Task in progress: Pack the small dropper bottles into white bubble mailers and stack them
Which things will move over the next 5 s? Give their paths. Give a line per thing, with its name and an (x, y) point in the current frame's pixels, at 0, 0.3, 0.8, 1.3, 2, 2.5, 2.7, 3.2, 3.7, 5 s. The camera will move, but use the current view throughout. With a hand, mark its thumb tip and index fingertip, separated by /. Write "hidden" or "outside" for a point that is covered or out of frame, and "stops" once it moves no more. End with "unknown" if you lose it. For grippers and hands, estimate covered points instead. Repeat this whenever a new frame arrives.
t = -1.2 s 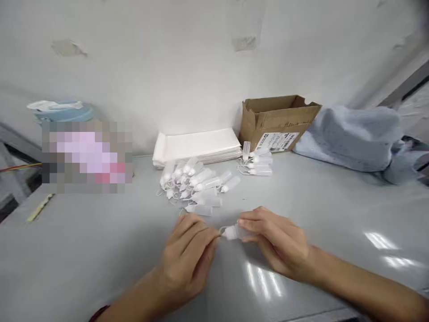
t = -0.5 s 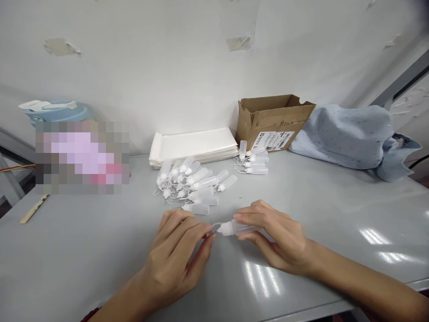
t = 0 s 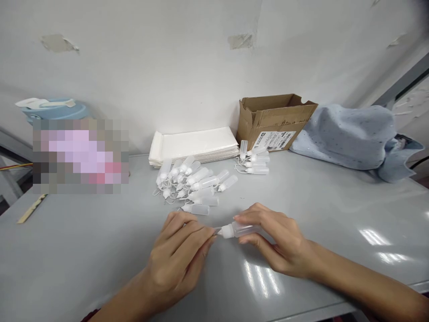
small translucent dropper bottle: (236, 230) (237, 226) (237, 227) (236, 227) (231, 218) hidden hidden hidden hidden hidden
small translucent dropper bottle: (259, 171) (259, 171) (259, 171) (259, 171) (259, 171) (259, 171) (259, 171) (261, 171) (260, 173) (237, 211)
left hand: (209, 235)/(219, 235) (207, 233)/(214, 233) (206, 234)/(218, 237) (207, 236)/(218, 240) (205, 224)/(213, 229) (166, 181)/(170, 181) (170, 183)/(179, 178) (168, 186)/(172, 179) (173, 192)/(174, 180) (204, 218)/(213, 218)
right hand: (246, 234)/(236, 225) (245, 231)/(236, 222) (246, 231)/(236, 224) (243, 230)/(234, 224) (237, 221)/(231, 212) (257, 178)/(260, 170) (257, 179)/(257, 171) (261, 179)/(256, 173) (258, 179)/(255, 180) (251, 209)/(242, 211)

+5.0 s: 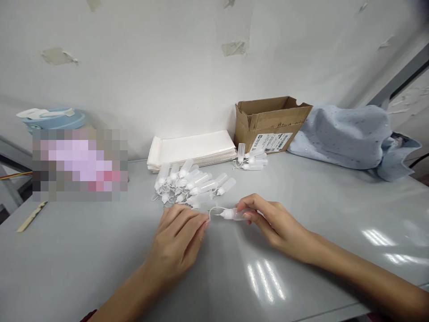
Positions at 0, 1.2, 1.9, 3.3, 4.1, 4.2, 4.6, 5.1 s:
small translucent dropper bottle: (234, 215) (234, 221) (234, 221) (235, 224) (233, 226) (233, 227) (232, 225) (234, 219)
left hand: (202, 223)/(211, 222) (203, 223)/(214, 224) (204, 223)/(212, 225) (206, 230)/(216, 231) (205, 235)/(217, 237) (205, 235)/(217, 238) (207, 231)/(215, 229) (203, 227)/(211, 229)
right hand: (248, 212)/(239, 215) (246, 217)/(237, 221) (246, 218)/(239, 221) (246, 218)/(241, 222) (246, 222)/(239, 228) (245, 224)/(239, 229) (245, 221)/(240, 225) (241, 223)/(230, 217)

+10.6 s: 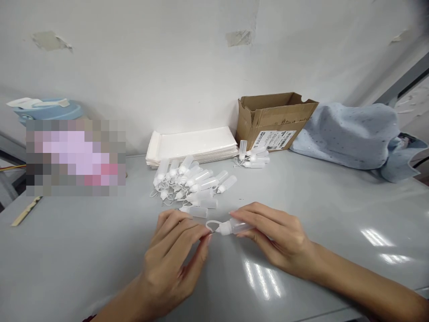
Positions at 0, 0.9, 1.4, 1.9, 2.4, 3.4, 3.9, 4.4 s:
small translucent dropper bottle: (235, 226) (234, 229) (234, 226) (204, 183) hidden hidden hidden hidden
small translucent dropper bottle: (255, 164) (255, 164) (255, 164) (255, 164) (255, 171) (238, 207) (236, 210) (233, 214)
left hand: (205, 233)/(215, 237) (205, 238)/(219, 242) (203, 235)/(216, 238) (184, 195)/(188, 198) (176, 187)/(175, 186) (196, 214)/(204, 204) (196, 214)/(204, 213) (198, 219)/(206, 222)
right hand: (244, 229)/(230, 217) (245, 231)/(229, 221) (242, 228)/(227, 217) (246, 191)/(243, 171) (254, 178)/(248, 169) (252, 210)/(238, 198) (250, 213)/(237, 203) (246, 218)/(234, 206)

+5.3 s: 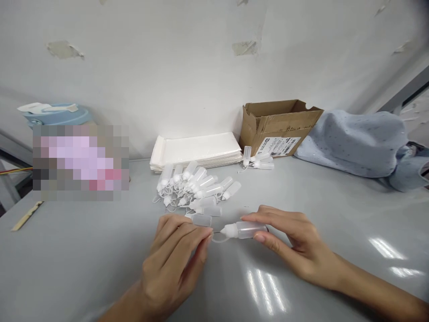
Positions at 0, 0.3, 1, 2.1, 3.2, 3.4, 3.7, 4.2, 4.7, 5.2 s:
small translucent dropper bottle: (244, 230) (243, 231) (243, 233) (245, 237) (250, 226) (248, 227) (242, 235) (239, 240) (239, 233) (194, 171)
left hand: (205, 236)/(216, 237) (206, 237)/(219, 239) (207, 239)/(221, 241) (208, 245)/(220, 250) (211, 237)/(223, 237) (212, 236)/(220, 234) (210, 241)/(222, 245) (210, 245)/(222, 252) (210, 237)/(220, 241) (173, 186)/(177, 185)
right hand: (257, 234)/(239, 225) (256, 235)/(237, 225) (256, 236)/(239, 225) (256, 240)/(242, 229) (259, 227)/(246, 216) (256, 230)/(245, 219) (251, 235)/(238, 227) (251, 238)/(236, 232) (246, 238)/(235, 226) (254, 183)/(248, 168)

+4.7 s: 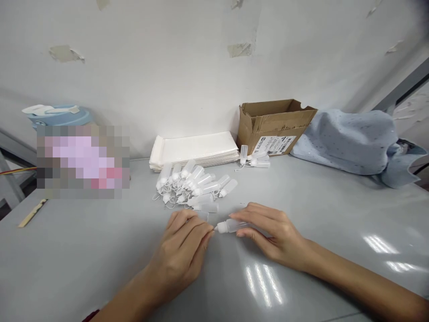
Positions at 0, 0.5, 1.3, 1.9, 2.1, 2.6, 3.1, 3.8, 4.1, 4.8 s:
small translucent dropper bottle: (232, 225) (191, 168) stops
small translucent dropper bottle: (243, 155) (243, 155) (243, 155) (245, 156) (251, 169) (246, 227) (247, 233) (246, 242) (245, 243) (244, 245)
left hand: (207, 230)/(216, 234) (171, 183)/(175, 182) (167, 189)/(173, 186) (172, 192)/(177, 188) (176, 197)/(182, 193) (218, 238)/(223, 223) (218, 240)/(225, 244) (217, 240)/(229, 248) (219, 240)/(229, 248) (219, 247)/(230, 255)
right hand: (240, 231)/(229, 220) (250, 180)/(244, 166) (254, 157)/(242, 159) (249, 159)/(237, 162) (243, 170)/(236, 170) (234, 222)/(231, 235) (234, 227)/(239, 246) (231, 239)/(243, 256) (229, 242)/(244, 257) (230, 244)/(236, 250)

